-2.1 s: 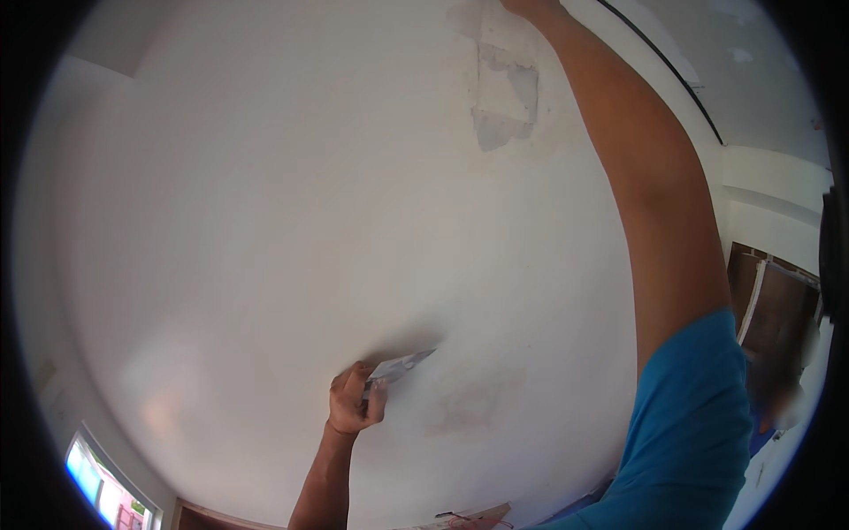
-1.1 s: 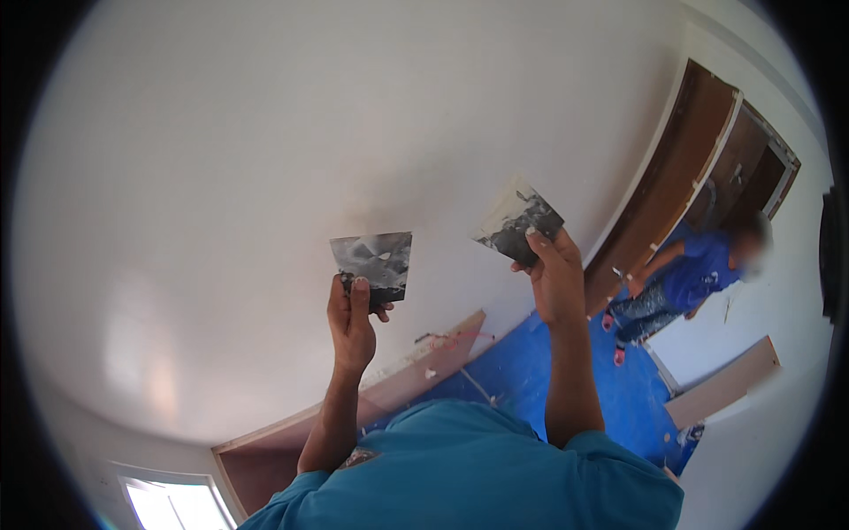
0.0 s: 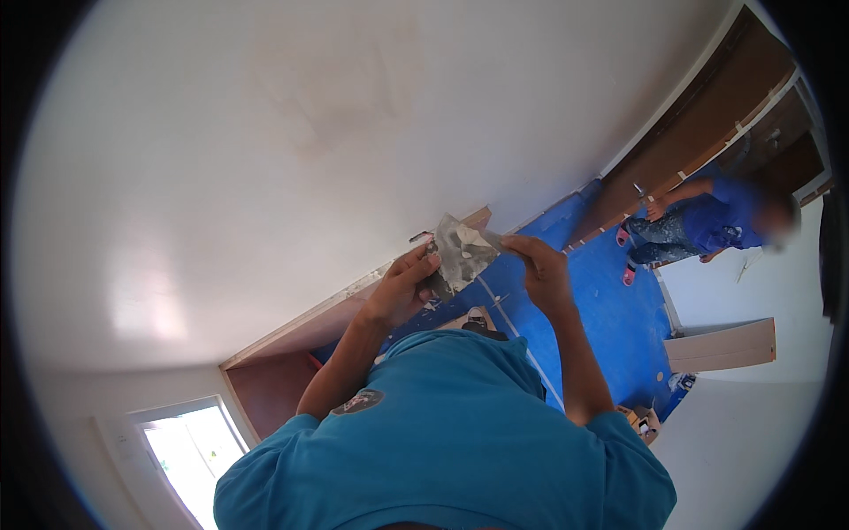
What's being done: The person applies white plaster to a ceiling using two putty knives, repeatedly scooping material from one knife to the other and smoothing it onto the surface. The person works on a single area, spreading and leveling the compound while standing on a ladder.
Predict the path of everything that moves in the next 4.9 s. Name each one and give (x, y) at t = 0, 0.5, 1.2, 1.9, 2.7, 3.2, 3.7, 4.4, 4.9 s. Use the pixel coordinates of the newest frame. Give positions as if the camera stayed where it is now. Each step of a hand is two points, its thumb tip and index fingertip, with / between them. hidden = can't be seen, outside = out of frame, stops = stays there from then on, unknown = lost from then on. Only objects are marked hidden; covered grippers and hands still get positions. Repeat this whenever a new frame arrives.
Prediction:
wide metal putty knife: (459, 254) (286, 203) hidden hidden hidden hidden hidden hidden hidden
metal putty knife with dark grip: (492, 240) (514, 213) (630, 43) hidden hidden hidden hidden hidden hidden
left hand: (434, 252)/(451, 248) (299, 227)/(286, 193) unknown
right hand: (522, 254)/(509, 246) (525, 225)/(524, 207) (632, 62)/(625, 70) unknown

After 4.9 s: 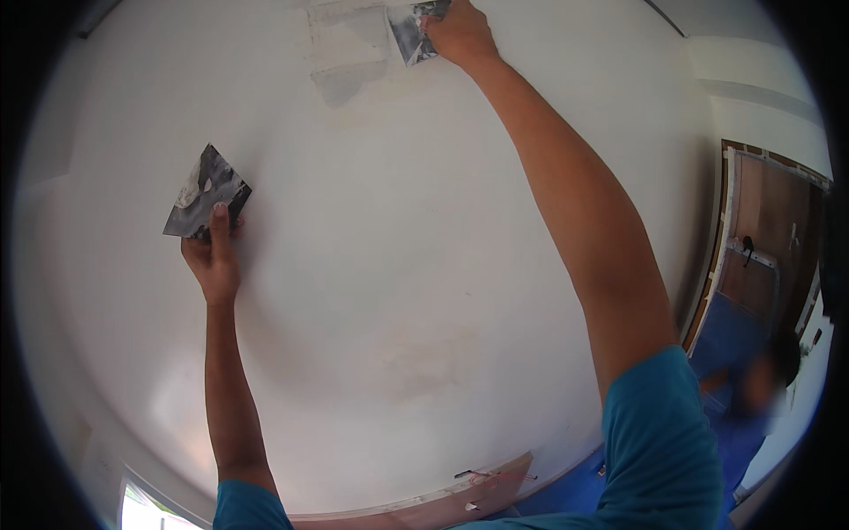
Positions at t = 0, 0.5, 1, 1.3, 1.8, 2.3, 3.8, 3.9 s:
metal putty knife with dark grip: (417, 32) (431, 31) (420, 21) (420, 18) (410, 27) (422, 35) (413, 56) (417, 52)
right hand: (438, 15)/(458, 12) (433, 9)/(458, 4) outside (418, 1)/outside (436, 2)/outside (445, 13)/(469, 6) (440, 33)/(459, 25) (437, 32)/(457, 24)

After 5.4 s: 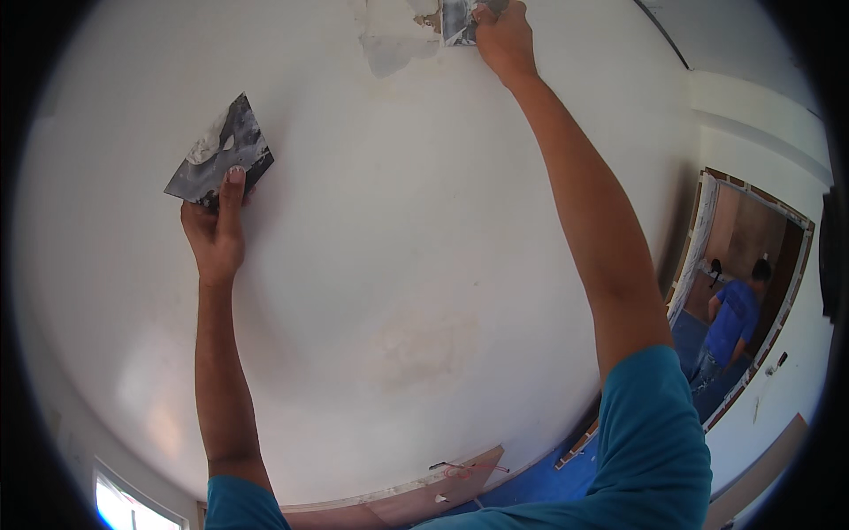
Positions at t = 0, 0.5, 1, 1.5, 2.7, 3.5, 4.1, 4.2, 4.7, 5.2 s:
wide metal putty knife: (223, 155) (223, 155) (224, 153) (229, 150) (228, 153) (285, 183) (484, 302) (485, 306) (539, 344) (601, 364)
metal putty knife with dark grip: (464, 20) (458, 19) (532, 17) (479, 21) (466, 101) (572, 372) (504, 423) (499, 422) (543, 436) (592, 434)
peeled flake of white plaster: hidden hidden hidden hidden (410, 35) (549, 323) hidden hidden hidden hidden
left hand: (235, 168)/(237, 168) (235, 170)/(237, 166) (238, 165)/(239, 161) (243, 166)/(242, 162) (243, 169)/(242, 161) (302, 206)/(302, 207) (492, 324)/(492, 324) (495, 330)/(494, 324) (442, 336)/(465, 324) (373, 45)/(390, 13)
right hand: (488, 6)/(506, 7) (487, 9)/(505, 7) outside/(514, 9) outside/(471, 12) (441, 53)/(446, 45) (555, 325)/(559, 315) (504, 366)/(497, 359) (499, 363)/(486, 358) (548, 371)/(546, 395) (606, 385)/(601, 403)

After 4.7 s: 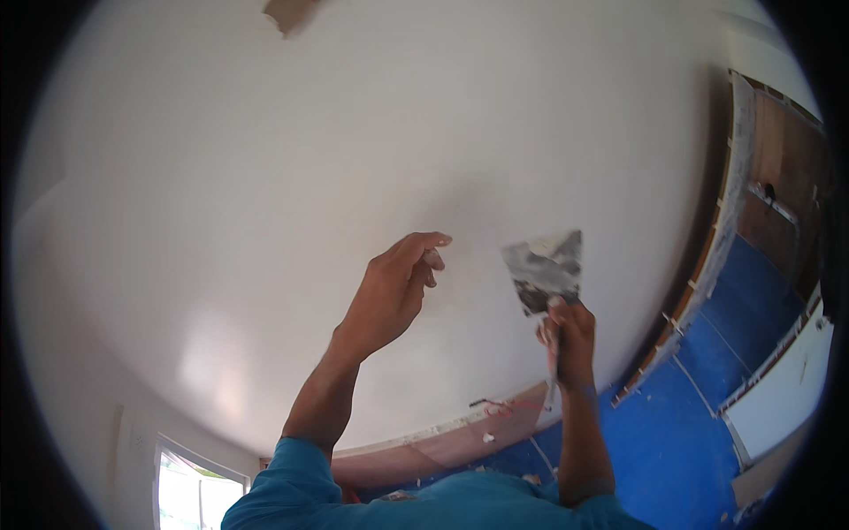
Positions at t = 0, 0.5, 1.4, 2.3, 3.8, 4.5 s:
wide metal putty knife: (545, 269) (625, 293) (618, 290) (631, 296) stops
metal putty knife with dark grip: (550, 375) (613, 377) (614, 385) stops
left hand: (421, 265)/(445, 251) (293, 18)/outside outside outside outside outside
right hand: (556, 300)/(556, 327) (630, 319)/(625, 341) (628, 320)/(629, 348) (636, 325)/(633, 343) (637, 325)/(634, 339) (639, 329)/(638, 320)

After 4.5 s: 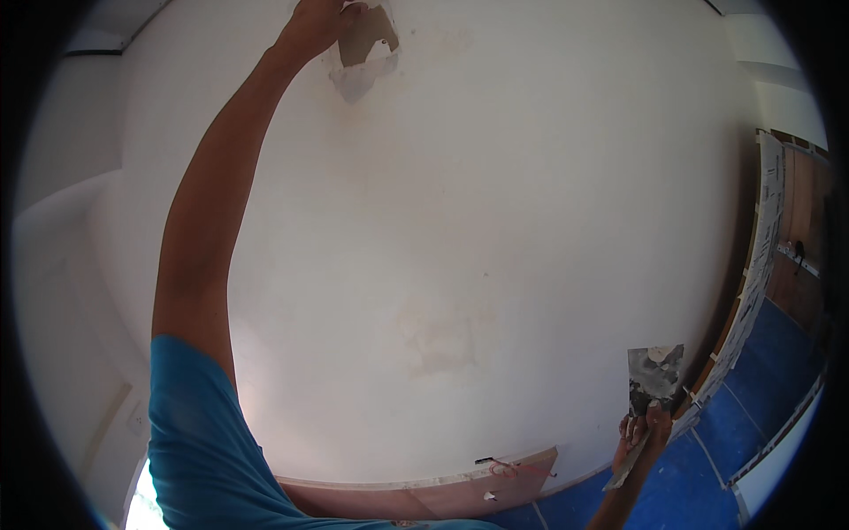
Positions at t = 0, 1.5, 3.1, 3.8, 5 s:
left hand: (349, 7)/(353, 2) (373, 39)/(364, 30) (361, 49)/(370, 39) (369, 39)/(361, 37) (391, 28)/(369, 38)
right hand: (657, 408)/(657, 400) (659, 405)/(654, 419) (661, 404)/(657, 407) (662, 398)/(656, 403) (664, 397)/(659, 415)

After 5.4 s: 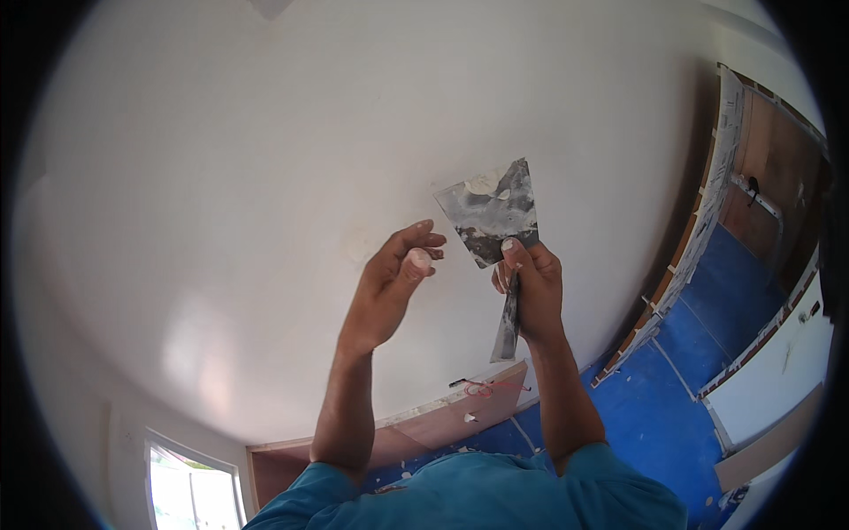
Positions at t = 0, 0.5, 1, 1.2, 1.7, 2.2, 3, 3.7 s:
wide metal putty knife: (492, 212) (324, 256) (348, 351) (362, 343) (406, 364) (423, 350) (208, 246) (217, 253)
metal putty knife with dark grip: (507, 325) (478, 340) (512, 373) (466, 360) (441, 351) (446, 360) (445, 219) (411, 241)
left hand: (420, 245)/(433, 228) (309, 273)/(323, 271) (341, 367)/(339, 356) (352, 361)/(358, 353) (399, 377)/(403, 352) (396, 372)/(411, 348) (201, 266)/(200, 260) (224, 270)/(203, 268)
right hand: (509, 245)/(507, 270) (493, 310)/(470, 333) (523, 374)/(518, 370) (480, 360)/(475, 355) (451, 349)/(448, 340) (454, 356)/(450, 350) (441, 239)/(445, 217) (413, 275)/(411, 245)

